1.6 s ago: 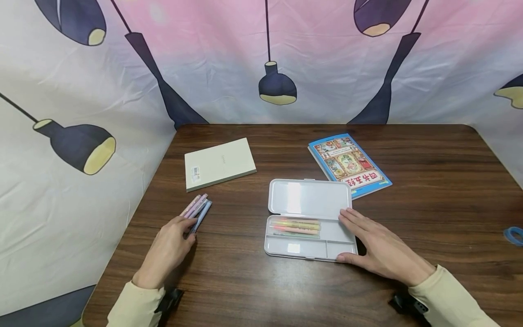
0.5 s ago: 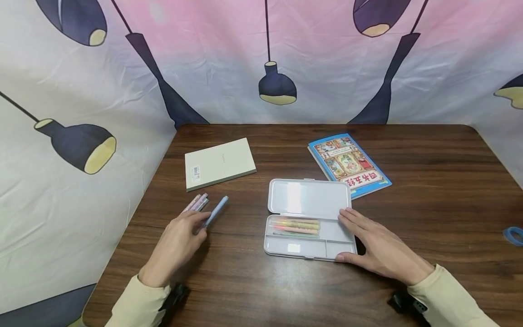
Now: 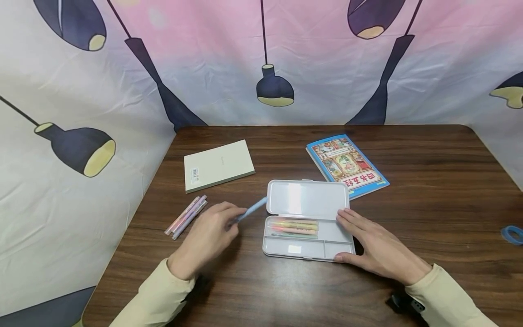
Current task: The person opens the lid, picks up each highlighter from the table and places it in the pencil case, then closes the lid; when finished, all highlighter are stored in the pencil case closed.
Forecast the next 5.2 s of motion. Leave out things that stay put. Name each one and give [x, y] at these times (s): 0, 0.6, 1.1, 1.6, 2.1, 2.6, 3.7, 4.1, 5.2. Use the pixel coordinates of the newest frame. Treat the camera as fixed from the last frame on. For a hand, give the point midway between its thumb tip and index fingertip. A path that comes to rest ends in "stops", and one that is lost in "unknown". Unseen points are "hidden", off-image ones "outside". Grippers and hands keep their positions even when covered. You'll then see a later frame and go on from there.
blue highlighter: [246, 214] [288, 223] [295, 231] stops
left hand: [233, 218] [275, 227] [280, 231] [282, 232] [281, 232] [282, 231] [209, 207] [181, 214] [183, 224]

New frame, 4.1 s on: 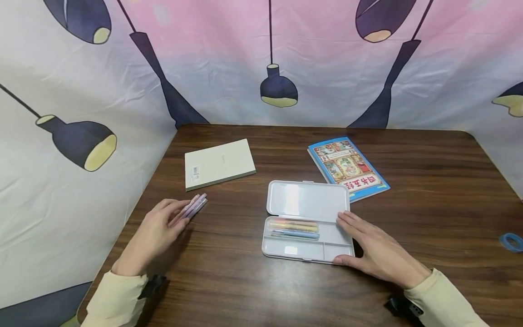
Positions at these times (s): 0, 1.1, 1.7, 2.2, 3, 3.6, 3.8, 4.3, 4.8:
grey-lavender highlighter: [190, 217] [194, 219] [195, 219] [195, 220] [194, 220] [211, 217] [231, 219] [281, 233] [293, 246]
left hand: [181, 212] [183, 221] [184, 224] [184, 224] [182, 224] [199, 222] [217, 225] [265, 238] [281, 249]

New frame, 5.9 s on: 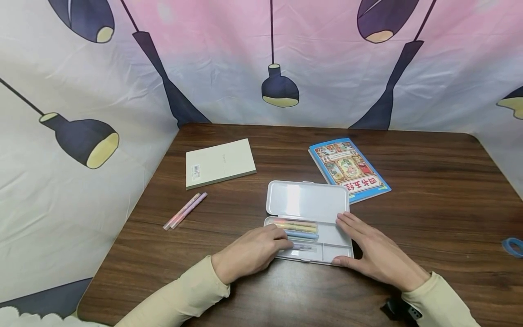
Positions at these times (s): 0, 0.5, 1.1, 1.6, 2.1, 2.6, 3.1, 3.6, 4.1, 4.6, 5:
left hand: [280, 248] [281, 248] [277, 244] [237, 217] [197, 211] [180, 212] [178, 215] stops

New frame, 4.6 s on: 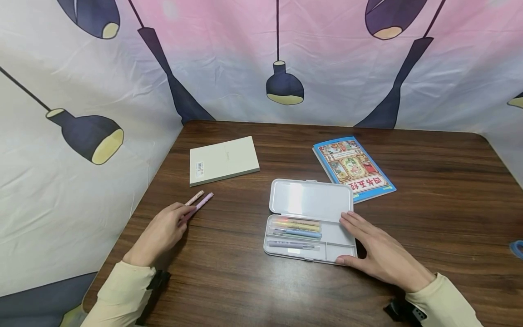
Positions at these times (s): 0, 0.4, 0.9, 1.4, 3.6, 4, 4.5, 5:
pink-purple highlighter: [195, 210] [197, 209] [226, 208] [278, 227] [295, 252] stops
left hand: [183, 215] [185, 215] [211, 215] [260, 232] [279, 251] [280, 249] [247, 224] [211, 205]

